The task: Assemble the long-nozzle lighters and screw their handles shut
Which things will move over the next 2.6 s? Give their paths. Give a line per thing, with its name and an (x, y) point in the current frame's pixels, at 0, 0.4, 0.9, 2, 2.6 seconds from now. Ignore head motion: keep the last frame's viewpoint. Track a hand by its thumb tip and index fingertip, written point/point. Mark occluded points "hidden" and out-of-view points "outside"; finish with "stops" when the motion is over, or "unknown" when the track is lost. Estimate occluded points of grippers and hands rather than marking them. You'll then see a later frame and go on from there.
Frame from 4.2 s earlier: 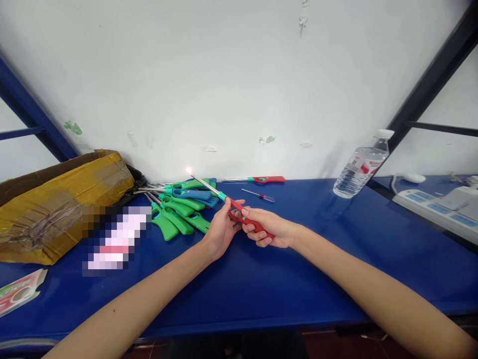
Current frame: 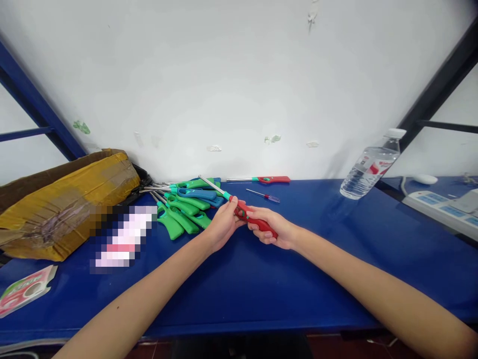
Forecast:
red long-nozzle lighter: (241, 209) (241, 212) (242, 212) (214, 186) (200, 190)
left hand: (235, 197)/(244, 203) (235, 200)/(245, 205) (236, 199)/(244, 206) (214, 191)/(224, 180) (205, 189)/(206, 189)
right hand: (245, 212)/(245, 215) (243, 214)/(243, 217) (245, 214)/(242, 216) (252, 202)/(247, 200) (272, 194)/(272, 188)

